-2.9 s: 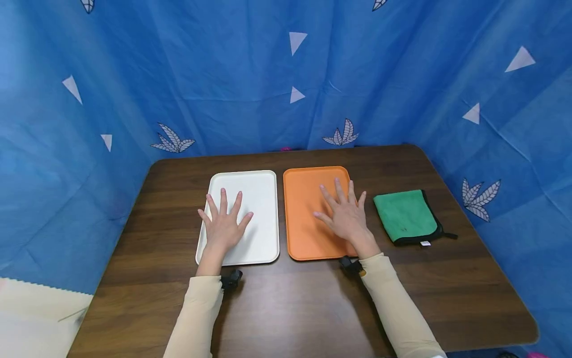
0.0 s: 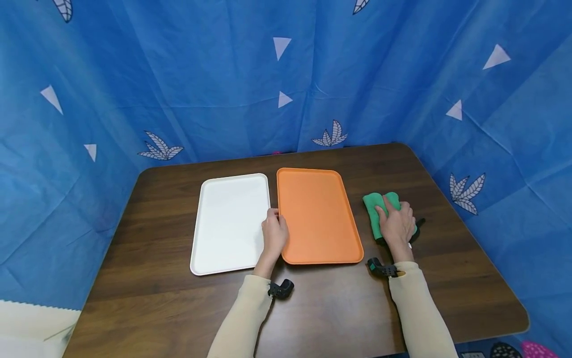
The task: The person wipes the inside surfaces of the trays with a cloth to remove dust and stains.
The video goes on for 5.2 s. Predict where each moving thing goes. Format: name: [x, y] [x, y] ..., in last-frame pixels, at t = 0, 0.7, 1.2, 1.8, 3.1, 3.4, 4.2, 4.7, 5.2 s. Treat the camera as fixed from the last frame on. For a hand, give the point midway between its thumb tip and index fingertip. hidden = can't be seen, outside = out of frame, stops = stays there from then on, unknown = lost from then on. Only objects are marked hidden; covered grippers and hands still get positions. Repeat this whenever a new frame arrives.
orange plastic tray: [316, 216] [318, 218] [316, 210] [319, 203] [326, 204] [327, 205] [327, 205] [325, 204] [320, 202]
green cloth with black trim: [389, 216] [383, 213] [378, 203] [353, 172] [329, 169] [319, 170] [307, 173] [320, 173] [338, 172]
left hand: [279, 214] [284, 212] [276, 208] [280, 200] [289, 203] [290, 203] [291, 204] [287, 202] [283, 200]
right hand: [383, 202] [381, 201] [378, 187] [353, 151] [326, 146] [313, 147] [301, 151] [314, 152] [334, 149]

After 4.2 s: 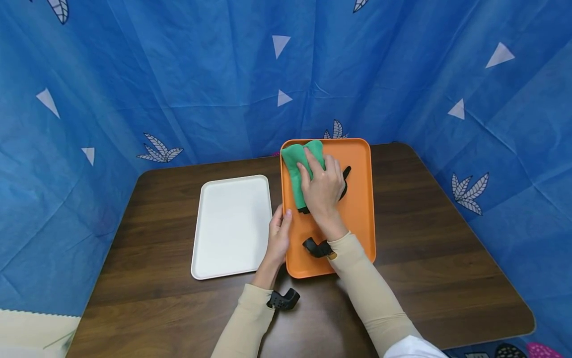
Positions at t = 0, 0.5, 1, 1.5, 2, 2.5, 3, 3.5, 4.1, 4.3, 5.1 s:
green cloth with black trim: [308, 175] [322, 175] [340, 174] [344, 174] [340, 176] [326, 179] [307, 184] [303, 185] [313, 184] [320, 182] [343, 180]
left hand: [292, 206] [288, 204] [284, 202] [282, 201] [282, 201] [282, 200] [286, 201] [287, 201] [285, 201] stops
right hand: [302, 153] [315, 153] [336, 150] [341, 151] [337, 153] [320, 157] [298, 162] [293, 164] [305, 162] [313, 161] [341, 157]

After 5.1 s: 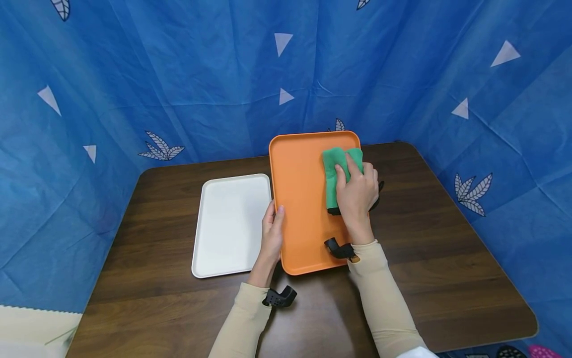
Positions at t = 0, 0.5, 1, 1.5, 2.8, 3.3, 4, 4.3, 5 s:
green cloth with black trim: [345, 180] [344, 180] [332, 183] [312, 188] [315, 190] [334, 188] [344, 187] [341, 188] [318, 193]
right hand: [343, 157] [341, 157] [326, 160] [304, 166] [306, 169] [329, 165] [342, 165] [338, 166] [311, 172]

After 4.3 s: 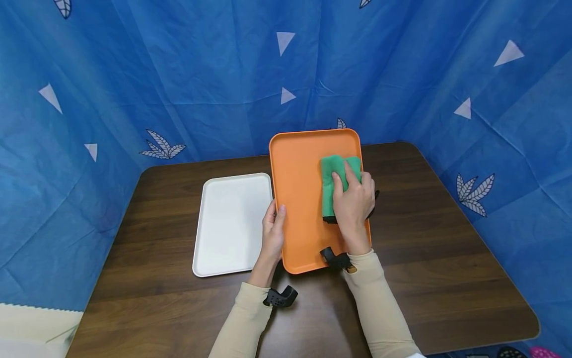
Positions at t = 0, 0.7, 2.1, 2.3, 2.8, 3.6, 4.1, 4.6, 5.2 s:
green cloth with black trim: [342, 188] [319, 193] [314, 199] [322, 197] [338, 195] [344, 195] [327, 198] [309, 202] [303, 206]
right hand: [339, 166] [312, 171] [306, 178] [314, 176] [333, 173] [340, 174] [321, 175] [298, 182] [292, 186]

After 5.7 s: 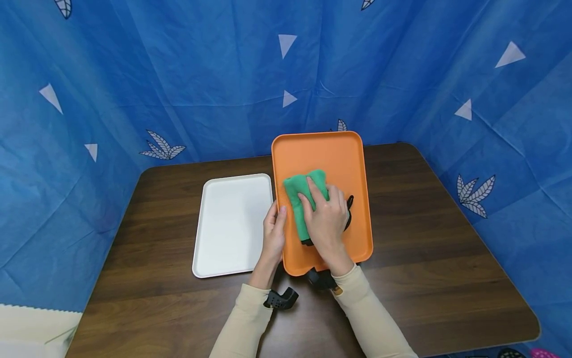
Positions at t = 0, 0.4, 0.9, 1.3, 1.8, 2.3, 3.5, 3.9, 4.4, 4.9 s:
green cloth with black trim: [313, 205] [327, 203] [343, 202] [345, 201] [338, 203] [321, 207] [304, 212] [314, 211] [331, 207] [342, 206]
right hand: [303, 185] [319, 183] [337, 180] [341, 180] [333, 182] [313, 186] [291, 193] [303, 191] [324, 187] [338, 184]

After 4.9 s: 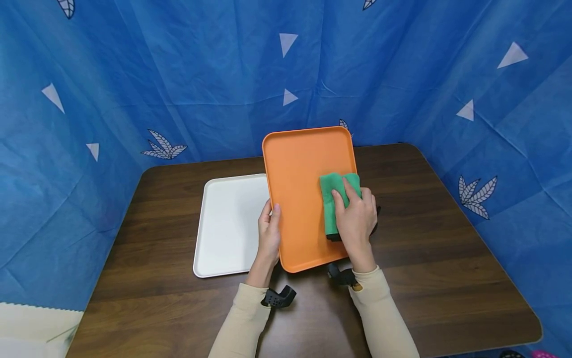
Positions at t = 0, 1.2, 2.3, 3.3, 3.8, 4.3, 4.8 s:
green cloth with black trim: [343, 206] [322, 213] [304, 220] [332, 216] [346, 214] [343, 215] [328, 219]
right hand: [339, 184] [314, 192] [290, 201] [324, 196] [340, 194] [338, 195] [319, 199]

